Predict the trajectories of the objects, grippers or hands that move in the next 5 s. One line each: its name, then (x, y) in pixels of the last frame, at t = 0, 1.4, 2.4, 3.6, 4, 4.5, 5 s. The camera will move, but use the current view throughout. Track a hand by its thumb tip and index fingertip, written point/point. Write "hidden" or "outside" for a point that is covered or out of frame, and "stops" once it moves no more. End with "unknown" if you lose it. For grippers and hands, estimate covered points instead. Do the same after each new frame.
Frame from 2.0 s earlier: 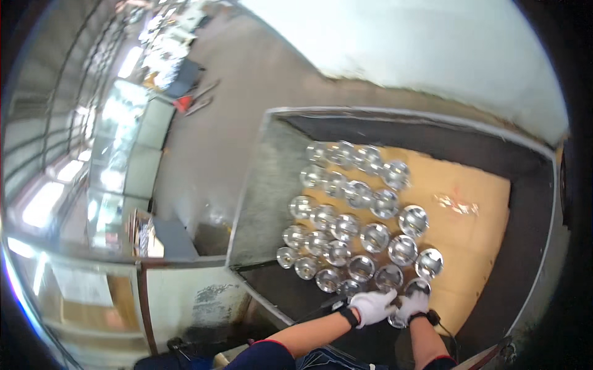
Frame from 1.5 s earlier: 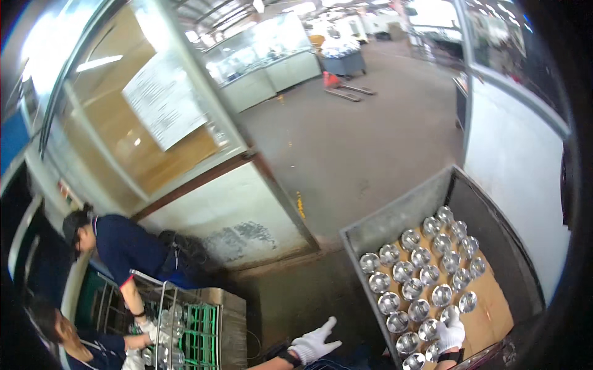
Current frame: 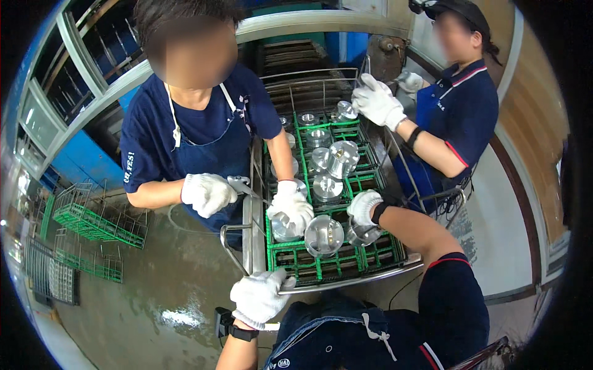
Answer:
shiny metal piston: (324, 235) (319, 237) outside outside outside outside hidden
pair of metal pistons: (363, 231) (360, 208) hidden outside outside outside hidden
left hand: (293, 281)/(284, 277) (333, 246)/(331, 240) outside outside outside outside (378, 357)/(388, 351)
right hand: (360, 216)/(357, 211) (373, 212)/(361, 207) outside outside outside outside outside

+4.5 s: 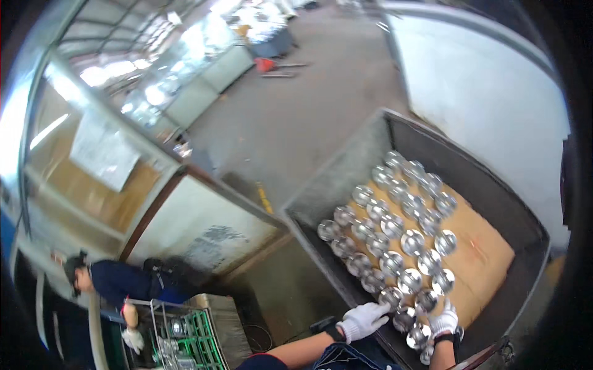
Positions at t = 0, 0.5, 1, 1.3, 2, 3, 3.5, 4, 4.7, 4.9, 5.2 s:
shiny metal piston: hidden hidden (169, 365) (169, 365) (195, 363) (193, 363) (145, 362) (236, 340) (396, 288) (423, 279) (444, 268)
pair of metal pistons: hidden hidden (143, 350) (143, 350) (172, 344) (127, 346) (173, 327) (370, 323) (462, 299) (449, 303) (435, 306)
left hand: (387, 319)/(388, 305) (199, 343)/(192, 339) outside outside (207, 366)/(205, 365) (184, 355)/(186, 352) (144, 369)/(142, 367) (233, 342)/(235, 336) (392, 302)/(392, 289) (420, 293)/(421, 281) (442, 282)/(438, 277)
right hand: (429, 317)/(449, 299) (261, 304)/(258, 276) (166, 326)/(153, 312) (141, 338)/(130, 335) (180, 344)/(173, 342) (132, 345)/(130, 342) (190, 335)/(185, 326) (363, 328)/(371, 315) (453, 305)/(454, 304) (440, 308)/(444, 302) (423, 312)/(423, 310)

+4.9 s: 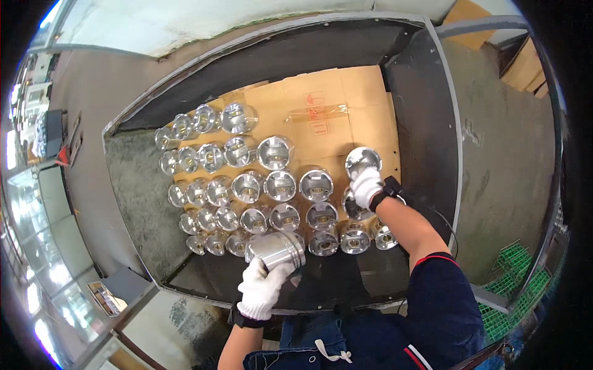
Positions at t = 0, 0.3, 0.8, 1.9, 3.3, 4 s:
shiny metal piston: (276, 253) (298, 194) (303, 150) (308, 161) stops
pair of metal pistons: (360, 183) (350, 196) (351, 198) (360, 204) stops
left hand: (287, 268)/(279, 250) (313, 208)/(304, 205) (320, 168)/(310, 164) (281, 311)/(255, 299) outside outside
right hand: (357, 192)/(356, 180) (346, 208)/(345, 204) (337, 211)/(341, 206) (351, 227)/(347, 221) outside outside

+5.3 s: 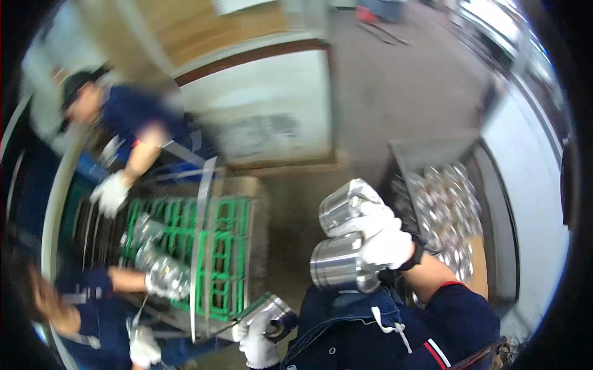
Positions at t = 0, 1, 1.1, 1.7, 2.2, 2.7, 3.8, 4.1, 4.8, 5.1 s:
shiny metal piston: (269, 318) (468, 268) (466, 272) (466, 288) (470, 295) (464, 303) hidden hidden hidden hidden
pair of metal pistons: (347, 237) (453, 324) stops
shiny metal piston: hidden hidden hidden hidden hidden hidden (183, 292) (183, 292) (181, 275) (197, 290)
pair of metal pistons: hidden hidden hidden hidden hidden hidden hidden hidden (187, 216) (180, 249)
left hand: (270, 324)/(268, 321) (472, 272)/(465, 266) (471, 277)/(463, 271) (466, 302)/(466, 293) (468, 304)/(473, 299) (419, 307)/(425, 277) (299, 303)/(254, 288) (209, 334)/(181, 333) (200, 284)/(196, 285) (204, 288)/(204, 286)
right hand: (354, 252)/(343, 231) (465, 319)/(464, 319) (461, 319)/(461, 320) (460, 309)/(458, 310) (468, 295)/(465, 299) (457, 305)/(454, 308) (368, 241)/(364, 216) (224, 253)/(204, 221) (184, 216)/(186, 209) (172, 249)/(169, 245)

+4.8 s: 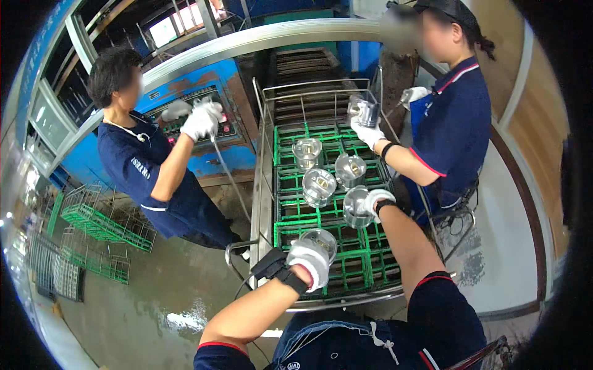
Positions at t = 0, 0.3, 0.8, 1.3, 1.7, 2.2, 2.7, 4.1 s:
shiny metal piston: (316, 247) (296, 254) (288, 274) (287, 273) (297, 251) outside outside hidden
pair of metal pistons: (359, 205) (330, 218) (297, 214) (312, 214) (380, 268) outside outside outside
left hand: (315, 273)/(310, 265) (303, 264)/(302, 260) (300, 282)/(296, 276) (292, 287)/(291, 279) (313, 257)/(307, 251) (314, 360)/(322, 351) outside outside
right hand: (357, 203)/(366, 202) (327, 210)/(329, 205) (293, 216)/(290, 211) (314, 221)/(312, 216) (380, 284)/(377, 260) outside outside outside

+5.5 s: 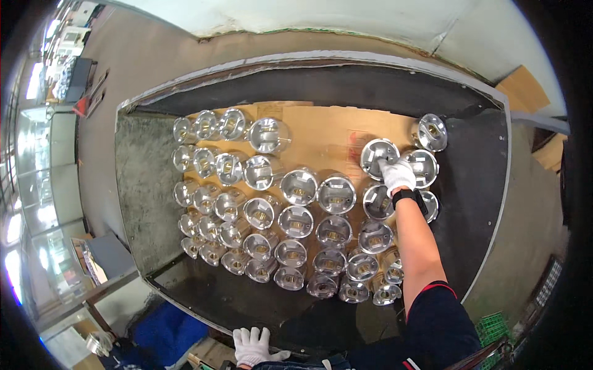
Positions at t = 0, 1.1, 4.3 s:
shiny metal piston: (380, 158) (338, 285) hidden
left hand: (277, 351)/(265, 327) (302, 347)/(274, 332) unknown
right hand: (377, 158)/(394, 163) (305, 314)/(300, 295) (538, 106)/(538, 94)

